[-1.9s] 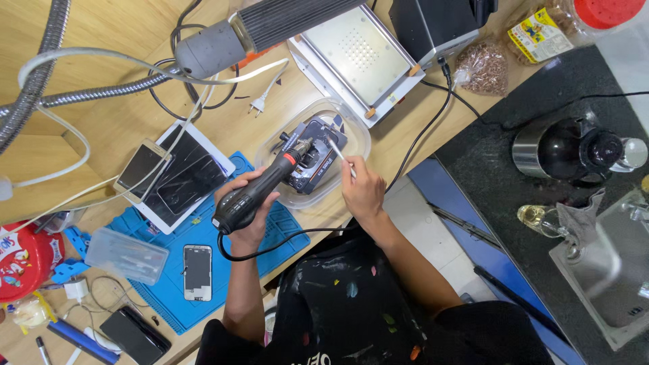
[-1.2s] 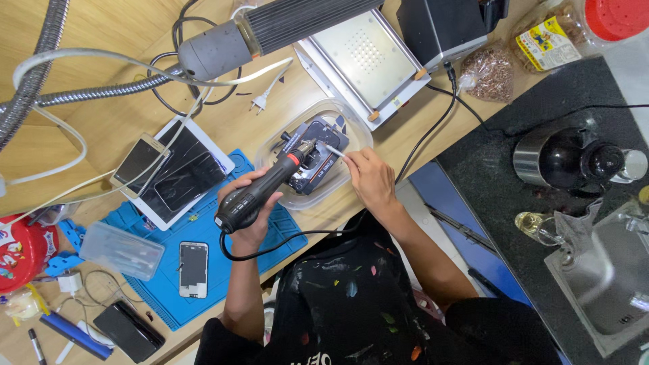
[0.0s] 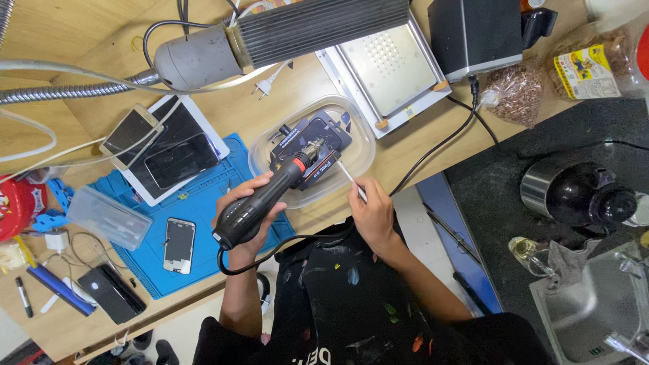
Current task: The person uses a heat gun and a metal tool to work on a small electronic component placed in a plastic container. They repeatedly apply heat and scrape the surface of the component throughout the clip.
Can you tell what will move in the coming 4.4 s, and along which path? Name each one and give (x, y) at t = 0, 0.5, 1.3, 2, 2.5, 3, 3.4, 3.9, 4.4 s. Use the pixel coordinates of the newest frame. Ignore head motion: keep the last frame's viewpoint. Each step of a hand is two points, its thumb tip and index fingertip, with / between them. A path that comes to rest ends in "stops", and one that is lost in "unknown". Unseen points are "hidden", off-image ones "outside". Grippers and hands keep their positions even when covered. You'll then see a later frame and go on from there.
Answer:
black heat gun with red ring: (264, 198) (271, 197) (266, 192) (262, 192) (261, 189) (264, 188) (262, 188) stops
thin silver metal scraping tool: (351, 178) (343, 181) (343, 175) (341, 170) (342, 173) (336, 169) stops
left hand: (285, 206)/(252, 189) (290, 206)/(261, 186) (284, 201)/(254, 180) (281, 202)/(252, 181) (280, 200)/(250, 180) (281, 199)/(252, 180) (280, 199)/(249, 180) (275, 197)/(244, 178) (275, 198)/(243, 179)
right hand: (353, 187)/(357, 183) (341, 193)/(346, 192) (341, 187)/(345, 184) (341, 182)/(344, 178) (341, 181)/(343, 176) (336, 179)/(338, 176) (334, 177)/(337, 173) stops

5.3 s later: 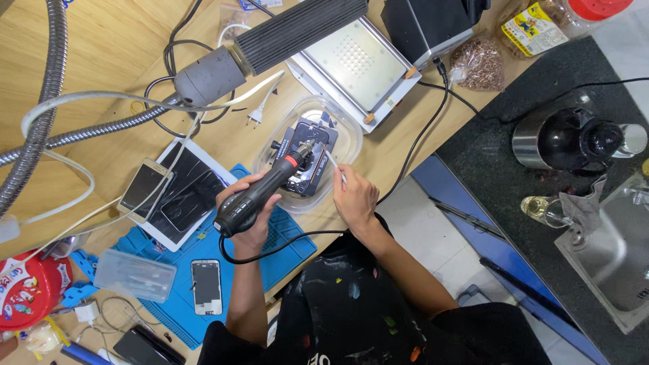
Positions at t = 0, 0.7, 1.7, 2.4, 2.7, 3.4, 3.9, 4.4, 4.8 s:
black heat gun with red ring: (261, 190) (263, 190) (259, 187) (251, 214) (254, 225) (250, 243) (266, 236) stops
thin silver metal scraping tool: (336, 165) (341, 152) (337, 148) (324, 157) (320, 166) (336, 185) (339, 176) stops
left hand: (280, 197)/(247, 185) (281, 197)/(249, 184) (278, 192)/(245, 183) (271, 215)/(237, 214) (273, 221)/(239, 224) (271, 239)/(234, 245) (286, 233)/(249, 234) stops
right hand: (336, 170)/(337, 169) (348, 158)/(348, 154) (345, 153)/(347, 148) (338, 162)/(332, 155) (333, 173)/(328, 165) (346, 186)/(343, 180) stops

